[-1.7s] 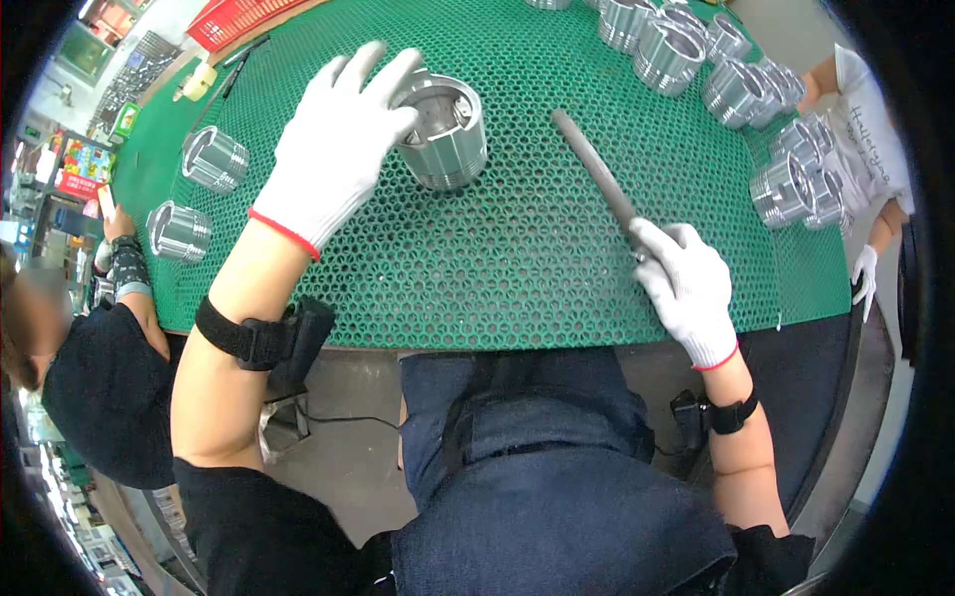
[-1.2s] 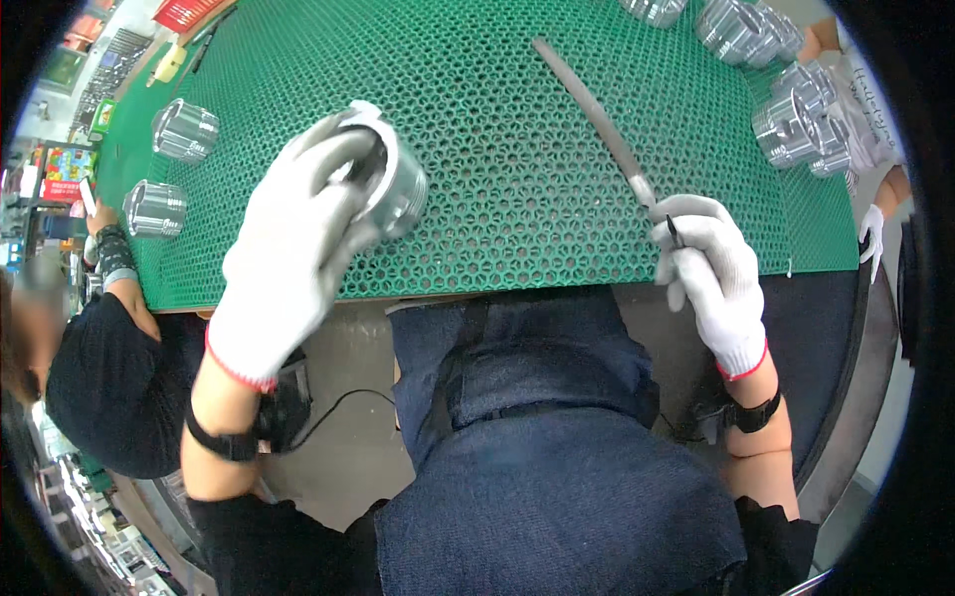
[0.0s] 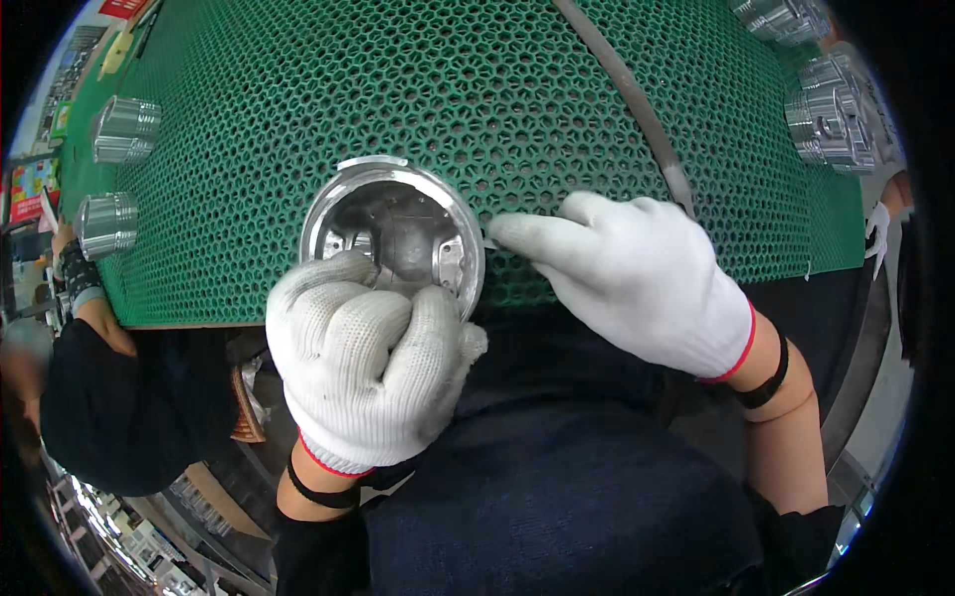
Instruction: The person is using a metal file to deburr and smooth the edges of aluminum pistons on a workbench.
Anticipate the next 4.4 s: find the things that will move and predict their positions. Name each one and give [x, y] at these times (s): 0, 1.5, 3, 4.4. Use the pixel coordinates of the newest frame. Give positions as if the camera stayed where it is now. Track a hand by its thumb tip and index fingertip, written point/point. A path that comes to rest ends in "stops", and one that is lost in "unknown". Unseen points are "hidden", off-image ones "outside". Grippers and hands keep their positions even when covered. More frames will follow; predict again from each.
long flat metal file: [639, 107] [639, 107] [639, 107] [612, 175]
small pointed metal deburring scraper: [494, 243] [626, 205] [698, 205] hidden
aluminum piston: [392, 246] [452, 209] [452, 205] [438, 215]
left hand: [465, 341]/[449, 309] [419, 301]/[453, 268] [303, 222]/[345, 156] [484, 307]/[436, 252]
right hand: [542, 256]/[490, 223] [646, 222]/[597, 197] [698, 207]/[649, 167] [657, 279]/[667, 218]

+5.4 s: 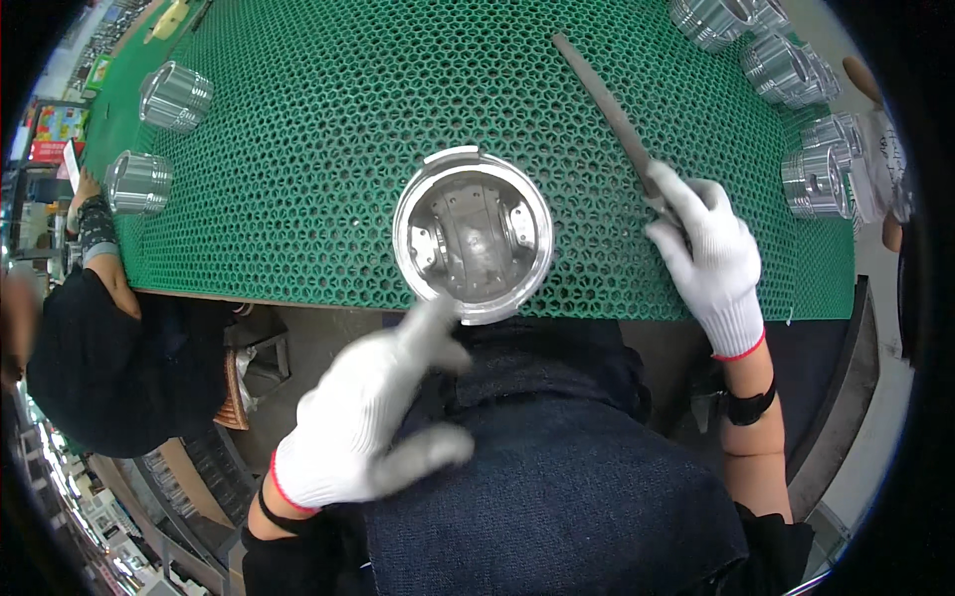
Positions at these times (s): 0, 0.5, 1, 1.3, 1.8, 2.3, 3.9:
small pointed metal deburring scraper: [661, 213] [804, 331] [827, 442] [849, 350] [851, 241] [839, 174] [490, 180]
aluminum piston: [473, 235] [295, 152] [179, 148] stops
aluminum piston: [813, 183] [813, 183] [813, 183] [813, 183] [813, 183] [805, 212] [443, 215]
aluminum piston: [828, 139] [828, 139] [828, 139] [828, 139] [828, 139] [831, 147] [428, 45]
left hand: [476, 452]/[447, 294] [286, 211]/[259, 187] [269, 176]/[244, 126] [318, 222]/[317, 189] [330, 225]/[324, 199] [364, 226]/[357, 199] [402, 196]/[398, 179]
right hand: [655, 230]/[654, 167] [812, 311]/[836, 258] [762, 291]/[770, 221] unknown

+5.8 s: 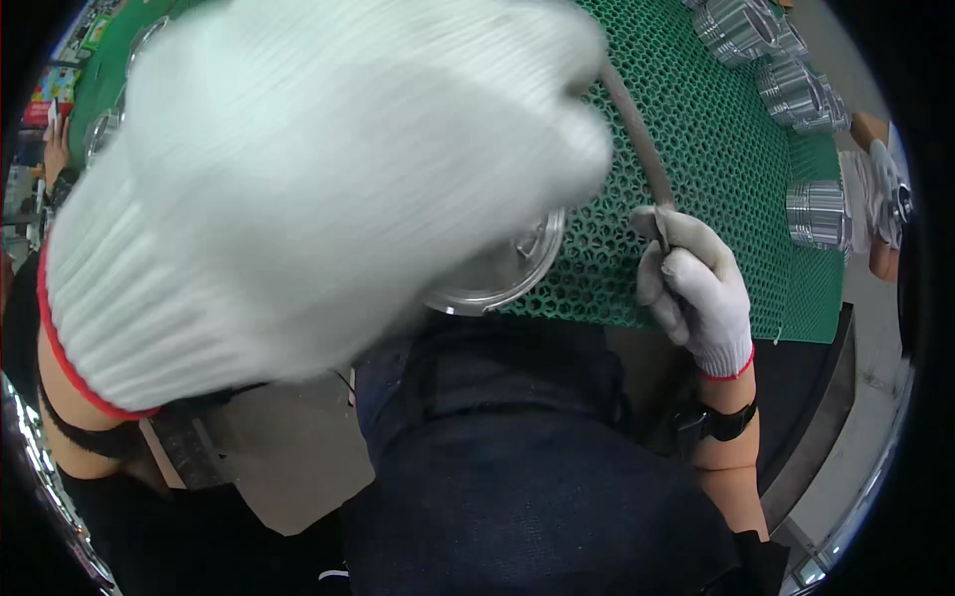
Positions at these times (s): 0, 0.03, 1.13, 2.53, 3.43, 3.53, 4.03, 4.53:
small pointed metal deburring scraper: [662, 234] [661, 233] [680, 251] hidden [665, 174] [661, 177] [625, 217] [572, 271]
aluminum piston: [500, 261] [500, 261] [500, 261] [487, 202] [130, 190] stops
aluminum piston: [429, 15] [429, 15] [429, 15] [429, 15] [429, 15] [436, 4] [446, 188] [447, 265]
left hand: [474, 173]/[504, 139] [492, 154]/[522, 113] [411, 278]/[466, 217] [461, 312]/[473, 268] [372, 108]/[386, 22] [456, 35]/outside [421, 144]/[404, 120] [468, 359]/[448, 329]
right hand: [668, 251]/[629, 215] [669, 249]/[631, 213] [677, 273]/[635, 227] [666, 211]/[675, 149] [657, 191]/[666, 155] [661, 198]/[663, 157] [600, 208]/[553, 165] [595, 287]/[547, 255]

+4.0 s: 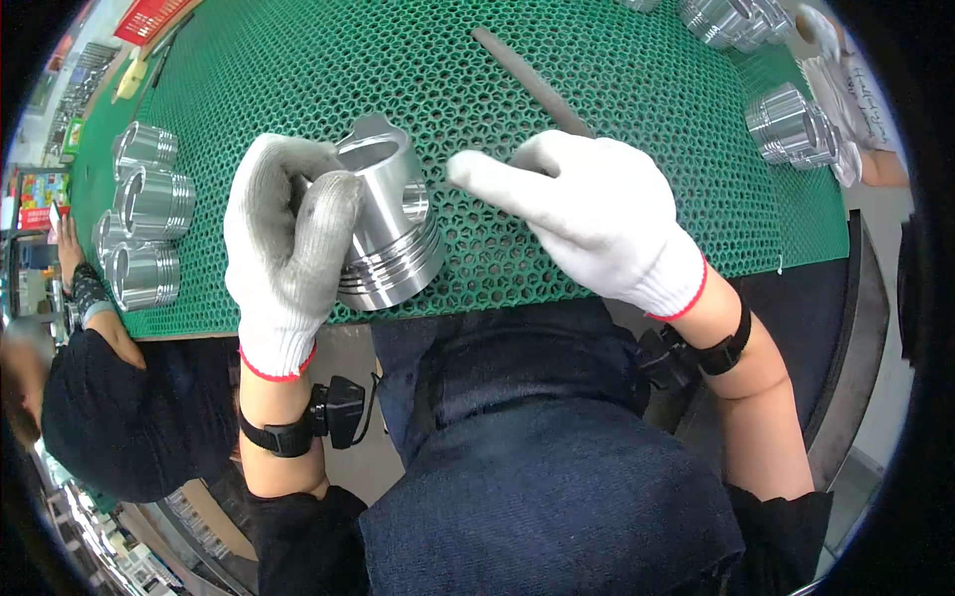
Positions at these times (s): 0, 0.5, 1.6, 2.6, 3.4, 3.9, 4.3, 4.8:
long flat metal file: [552, 104] [552, 104] [552, 104] [552, 104] [545, 97] [569, 178] [610, 229] [455, 51]
small pointed metal deburring scraper: [566, 192] [520, 256] [558, 217] [582, 207] [578, 137] [615, 259] [617, 229] [617, 191]
aluminum piston: [376, 216] [392, 279] [409, 239] [400, 233] [397, 221] [432, 218] [417, 238] [444, 231]
left hand: [346, 187]/[330, 171] [439, 358]/[401, 332] [406, 317]/[424, 280] [327, 290]/[356, 205] [414, 438]/[352, 280] [399, 288]/[385, 223] [458, 316]/[296, 188] [453, 311]/[325, 186]
right hand: [532, 192]/[468, 167] [547, 266]/[497, 249] [576, 228]/[535, 213] [602, 222]/[558, 205] [584, 155]/[586, 115] [621, 271]/[619, 206] [662, 329]/[652, 260] [546, 147]/[485, 67]

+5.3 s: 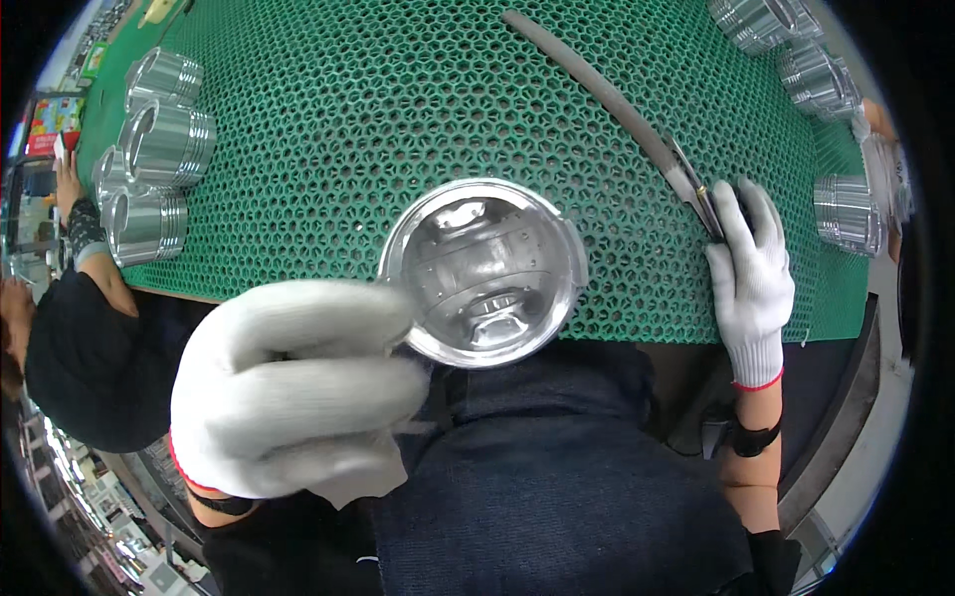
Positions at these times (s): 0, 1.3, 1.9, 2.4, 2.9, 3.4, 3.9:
small pointed metal deburring scraper: [701, 197] [710, 214] [710, 214] [710, 214] [688, 168] [743, 240] [525, 205]
aluminum piston: [843, 212] [830, 202] [456, 159] [407, 154] [407, 154] [426, 199] [460, 243]
aluminum piston: [870, 231] hidden outside [417, 29] stops
left hand: [416, 465]/[416, 377] [369, 300]/[367, 264] [359, 276]/[353, 247] [309, 247]/[309, 213] [361, 270]/[350, 231] [460, 272]/[451, 238] [428, 206]/[423, 190]
right hand: [714, 245]/[718, 179] [852, 201]/[855, 189] [465, 99]/[419, 61] [403, 525]/[375, 515] [715, 198]/[708, 171] [747, 268]/[721, 200] [608, 232]/[573, 201]

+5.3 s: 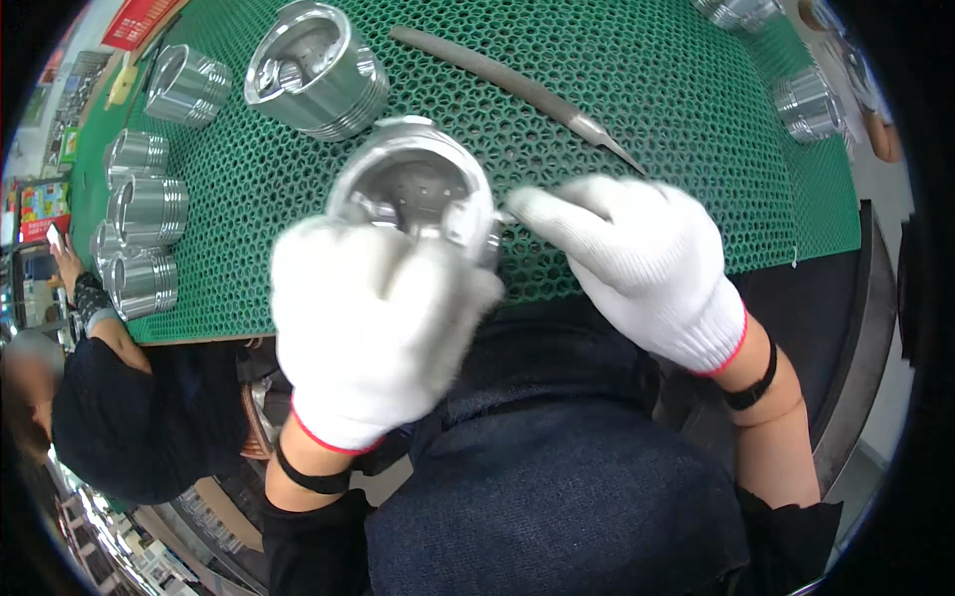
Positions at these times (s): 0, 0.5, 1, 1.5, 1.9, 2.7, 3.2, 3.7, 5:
long flat metal file: [530, 92] [530, 92] [530, 92] [530, 92] [530, 92] [530, 92] [530, 92] [577, 146] [552, 176]
small pointed metal deburring scraper: [506, 218] [612, 202] [630, 189] [629, 196] [619, 185] [626, 238] [629, 206] [696, 199] [640, 303]
aluminum piston: [415, 206] [451, 240] [439, 247] [439, 247] [442, 237] [445, 236] [436, 243] [438, 239] [397, 241]
left hand: [468, 285]/[435, 260] [417, 318]/[428, 271] [431, 149]/[487, 68] [392, 411]/[387, 276] [346, 251]/[398, 200] [455, 328]/[436, 279] [473, 324]/[425, 278] [474, 317]/[438, 276] [442, 321]/[396, 281]
right hand: [578, 229]/[525, 198] [627, 218]/[586, 196] [638, 206]/[594, 181] [639, 211]/[595, 188] [638, 200]/[592, 178] [646, 231]/[624, 175] [652, 206]/[622, 139] [667, 228]/[643, 151] [666, 297]/[644, 236]

